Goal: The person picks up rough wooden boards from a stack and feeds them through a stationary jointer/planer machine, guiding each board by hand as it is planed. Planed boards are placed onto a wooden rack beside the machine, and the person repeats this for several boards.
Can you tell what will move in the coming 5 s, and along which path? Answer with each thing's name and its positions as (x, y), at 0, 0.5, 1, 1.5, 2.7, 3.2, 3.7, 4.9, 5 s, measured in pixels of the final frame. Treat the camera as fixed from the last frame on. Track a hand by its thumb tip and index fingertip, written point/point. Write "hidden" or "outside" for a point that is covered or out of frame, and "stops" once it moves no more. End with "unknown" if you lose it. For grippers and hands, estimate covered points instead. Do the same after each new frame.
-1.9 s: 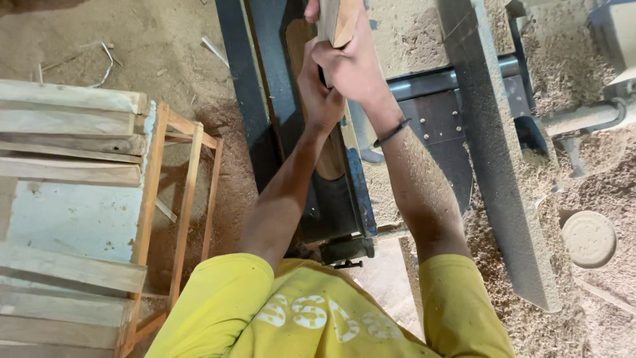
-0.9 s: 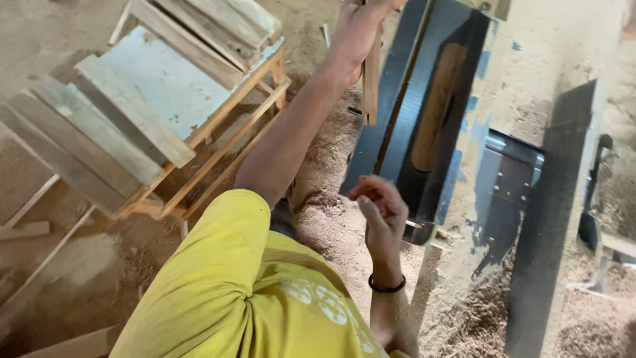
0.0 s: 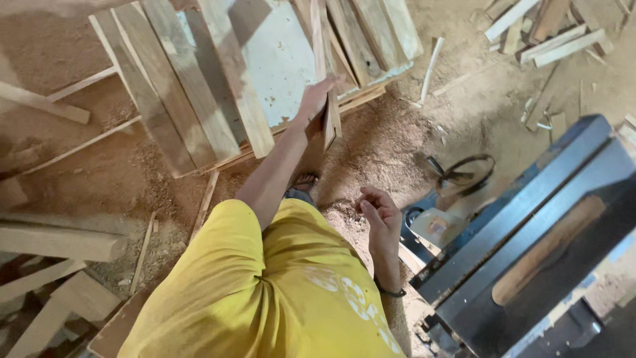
wooden board: (323, 65) (233, 77) (226, 71) stops
wooden board: (324, 38) (324, 38) (323, 35) (324, 45) outside outside outside outside outside
left hand: (341, 77)/(342, 84) (263, 107)/(220, 86) (344, 61)/(315, 45) (329, 82)/(319, 58) outside/(479, 338) outside (580, 330)/(611, 311) outside outside
right hand: (364, 203)/(362, 191) (349, 190)/(348, 179) (357, 208)/(361, 200) (352, 210)/(358, 198) outside outside (627, 338)/outside outside outside

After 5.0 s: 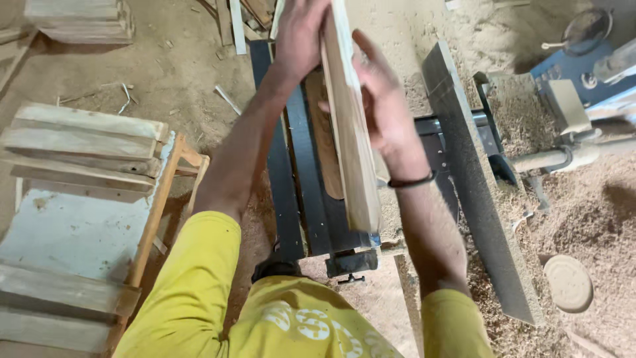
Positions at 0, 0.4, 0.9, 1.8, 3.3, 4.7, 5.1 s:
wooden board: (350, 119) (356, 148) (370, 181) (404, 285) (370, 137) (349, 106) (332, 38)
left hand: (329, 14)/outside (332, 161)/(343, 136) (350, 295)/(338, 227) (331, 322)/(330, 306) (396, 163)/(371, 122) (362, 113)/(350, 93) (357, 34)/(340, 12)
right hand: (347, 81)/(352, 45) (339, 203)/(358, 153) (341, 246)/(360, 204) (416, 314)/(381, 305) (375, 109)/(378, 104) (349, 86)/(357, 93) unknown

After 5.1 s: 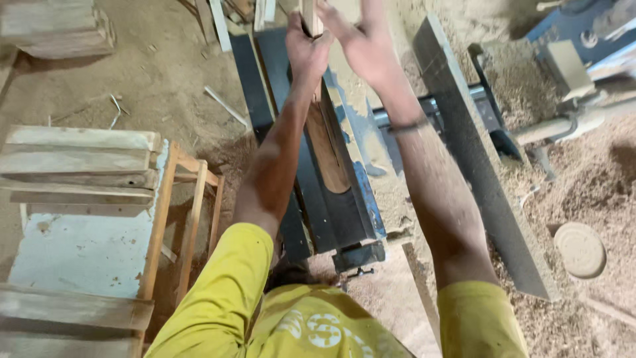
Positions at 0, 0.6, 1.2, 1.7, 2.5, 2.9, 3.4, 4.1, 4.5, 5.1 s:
wooden board: (312, 25) (242, 129) (134, 203) (69, 275) hidden hidden hidden hidden hidden hidden
left hand: (338, 18)/outside (230, 108)/(233, 102) (121, 208)/(139, 203) (81, 266)/(67, 288) (366, 227)/(387, 230) (359, 230)/(371, 222) (360, 230)/(371, 222) (363, 227)/(376, 228) (366, 227)/(379, 230) (369, 227)/(368, 228)

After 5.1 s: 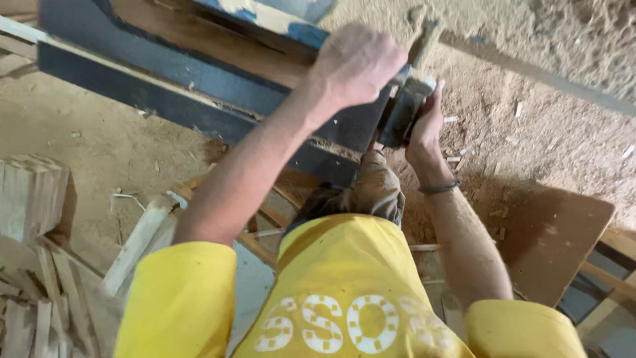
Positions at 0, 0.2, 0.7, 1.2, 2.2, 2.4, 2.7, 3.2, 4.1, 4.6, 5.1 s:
wooden board: (178, 275) (178, 275) (178, 275) (178, 275) (135, 317) (163, 280) (227, 149) outside outside outside outside
black T-handle clamp screw: (421, 119) (427, 123) hidden hidden (404, 110) stops
left hand: (378, 59)/(378, 60) (391, 62)/(387, 64) (416, 60)/(417, 42) (170, 255)/(183, 263) outside/(152, 310) (190, 329)/(180, 268) (331, 213)/(243, 149) outside outside unknown
right hand: (447, 88)/(423, 83) (435, 98)/(415, 91) (421, 69)/(411, 77) (353, 153)/(359, 151) (285, 219)/(285, 216) (290, 214)/(287, 215) (259, 223)/(160, 145) outside outside unknown

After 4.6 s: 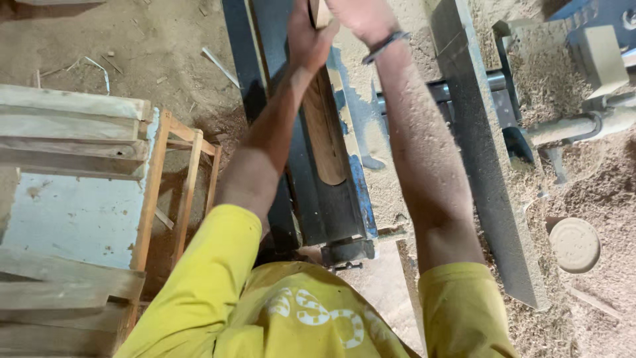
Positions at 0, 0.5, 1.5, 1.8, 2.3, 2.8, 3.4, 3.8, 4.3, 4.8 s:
wooden board: (350, 108) (349, 145) (363, 118) (366, 116) (355, 86) (341, 50) (241, 99) (119, 190) (73, 252) (69, 324)

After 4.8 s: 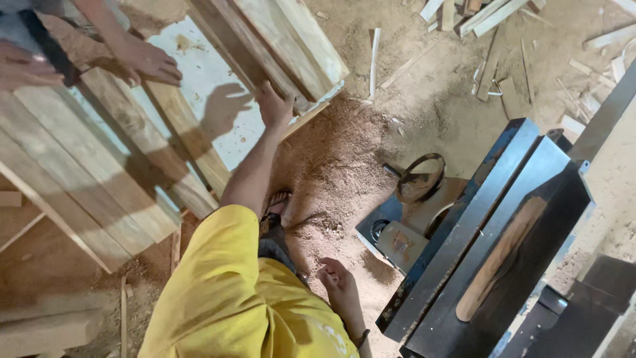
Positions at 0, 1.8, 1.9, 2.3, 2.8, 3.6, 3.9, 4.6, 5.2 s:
wooden board: (238, 55) (571, 339) (560, 325) (563, 320) (564, 301) (557, 323) outside (561, 308) (556, 277)
left hand: (295, 93)/(266, 73) outside/(601, 354) outside/(581, 333) (544, 349)/(559, 325) (554, 335)/(568, 317) unknown
right hand: (321, 273)/(319, 263) outside outside/(615, 353) outside (607, 357)/outside outside outside outside (583, 328)/(617, 327)

